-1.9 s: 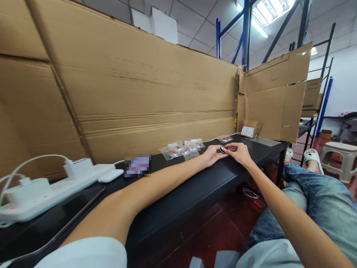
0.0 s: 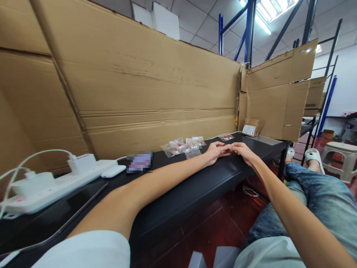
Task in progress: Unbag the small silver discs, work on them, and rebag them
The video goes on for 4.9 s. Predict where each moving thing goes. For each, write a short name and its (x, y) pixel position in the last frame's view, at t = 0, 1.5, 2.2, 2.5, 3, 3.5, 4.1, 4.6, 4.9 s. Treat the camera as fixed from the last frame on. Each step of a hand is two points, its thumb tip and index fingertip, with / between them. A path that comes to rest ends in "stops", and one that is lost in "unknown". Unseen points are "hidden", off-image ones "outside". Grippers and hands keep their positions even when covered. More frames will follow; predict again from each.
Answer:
silver disc with red part: (229, 149) hidden (228, 146) (226, 149) (226, 149) (226, 149) (216, 142) (222, 143) (221, 145)
small clear plastic bag: (193, 153) (193, 153) (193, 153) (193, 153) (193, 153) (199, 155) (211, 156) (214, 157) (214, 155)
left hand: (232, 145)/(226, 145) (232, 145)/(226, 146) (229, 142)/(228, 145) (201, 143)/(202, 140) (192, 150)/(192, 145) (195, 154)/(191, 153) (215, 147)/(212, 149) (217, 152)/(218, 152) (216, 150)/(217, 148)
right hand: (228, 148)/(228, 150) (228, 149)/(230, 148) (230, 148)/(231, 149) (229, 148)/(231, 150) (229, 149)/(231, 150) (228, 149)/(230, 150) (220, 144)/(220, 145) (225, 143)/(226, 144) (224, 144)/(225, 146)

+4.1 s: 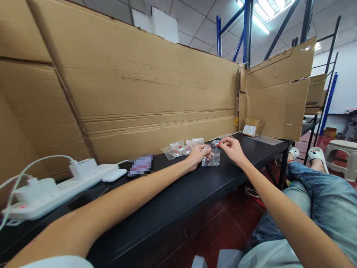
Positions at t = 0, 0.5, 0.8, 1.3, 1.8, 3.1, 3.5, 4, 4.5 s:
silver disc with red part: (216, 144) (222, 145) (220, 146) (221, 148) (219, 151) (217, 156) (220, 156) (222, 157) (222, 158)
small clear plastic bag: (211, 158) (215, 159) (215, 157) (216, 154) (218, 156) (218, 153) (220, 153) (222, 154) (222, 157)
left hand: (215, 149)/(212, 150) (217, 153)/(219, 153) (216, 151)/(217, 149) (217, 150)/(216, 145) (221, 153)/(220, 146) (216, 146)/(214, 148) (219, 150)/(216, 149) (219, 149)/(216, 149) (219, 151)/(218, 146)
right hand: (220, 145)/(221, 146) (225, 144)/(226, 145) (225, 145)/(225, 147) (224, 147)/(226, 149) (221, 150)/(223, 151) (224, 145)/(227, 149) (223, 146)/(226, 150) (224, 149)/(225, 150) (226, 149)/(224, 148)

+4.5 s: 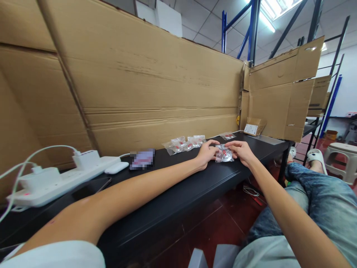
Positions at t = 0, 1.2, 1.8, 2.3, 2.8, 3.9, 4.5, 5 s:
silver disc with red part: (224, 155) (224, 154) (220, 143) (221, 138) stops
small clear plastic bag: (224, 154) (224, 154) (220, 143) (221, 138) stops
small clear plastic bag: hidden hidden hidden hidden hidden hidden (194, 145) (206, 142)
silver disc with red part: hidden hidden hidden hidden hidden hidden (194, 146) (202, 146)
left hand: (221, 149)/(220, 143) (221, 147)/(220, 150) (219, 136)/(219, 136) (220, 131)/(217, 133) (225, 134)/(221, 133) (188, 147)/(185, 147) (196, 150)/(195, 143) (211, 149)/(206, 147)
right hand: (228, 147)/(226, 146) (226, 147)/(228, 146) (237, 144)/(237, 143) (235, 145)/(235, 144) (234, 145)/(234, 145) (233, 145)/(233, 146) (232, 147)/(231, 147) (215, 146)/(216, 139)

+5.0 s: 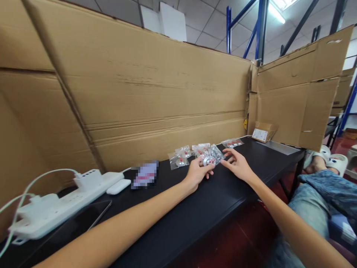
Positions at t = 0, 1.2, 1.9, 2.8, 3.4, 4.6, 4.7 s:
small clear plastic bag: (212, 156) (210, 151) (206, 164) (190, 180) (182, 179) stops
silver disc with red part: (208, 161) (211, 167) (210, 167) (213, 169) (220, 167) (225, 165) (224, 166)
left hand: (218, 165)/(212, 162) (217, 161)/(216, 164) (214, 168)/(214, 169) (190, 179)/(191, 177) (184, 174)/(185, 167) (222, 176)/(222, 170) (223, 178)/(222, 174)
right hand: (222, 161)/(223, 152) (224, 155)/(227, 153) (222, 163)/(219, 162) (215, 163)/(218, 167) (220, 162)/(223, 164) (227, 161)/(225, 162) (228, 162)/(226, 162)

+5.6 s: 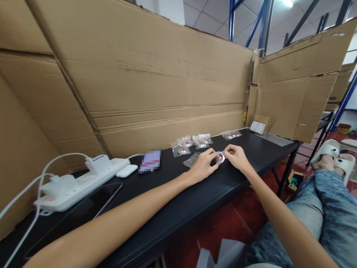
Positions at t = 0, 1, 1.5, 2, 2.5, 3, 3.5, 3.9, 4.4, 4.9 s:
silver disc with red part: (220, 157) (224, 154) (224, 154) (217, 158) (216, 157) (215, 157) (216, 156) (213, 151) (214, 152) (214, 156)
left hand: (220, 162)/(219, 163) (223, 163)/(227, 158) (224, 165)/(227, 157) (219, 161)/(221, 156) (215, 159)/(215, 158) (215, 158)/(212, 157) (214, 154)/(215, 153) stops
right hand: (225, 152)/(225, 155) (225, 155)/(224, 155) (229, 147)/(227, 150) (226, 150)/(226, 152) (228, 159)/(225, 158) (224, 163)/(222, 164) (226, 149)/(225, 150) (216, 153)/(214, 153) (218, 153)/(216, 156) (218, 155)/(215, 158)

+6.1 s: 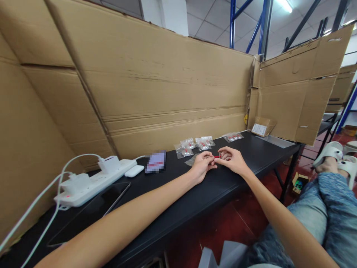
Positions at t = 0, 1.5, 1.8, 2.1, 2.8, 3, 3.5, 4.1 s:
silver disc with red part: (218, 157) hidden hidden (228, 151) (228, 153) stops
left hand: (217, 159)/(213, 156) (218, 152)/(217, 153) (224, 157)/(221, 156) (227, 154)/(226, 153) (231, 151)/(228, 152) (231, 152)/(228, 152) (229, 157)/(229, 154) (225, 156)/(226, 153)
right hand: (215, 161)/(218, 154) (232, 154)/(230, 157) (232, 155)/(228, 155) (232, 153)/(228, 154) (231, 154)/(227, 155) (231, 154)/(228, 156) (231, 156)/(228, 158) (230, 155)/(228, 152)

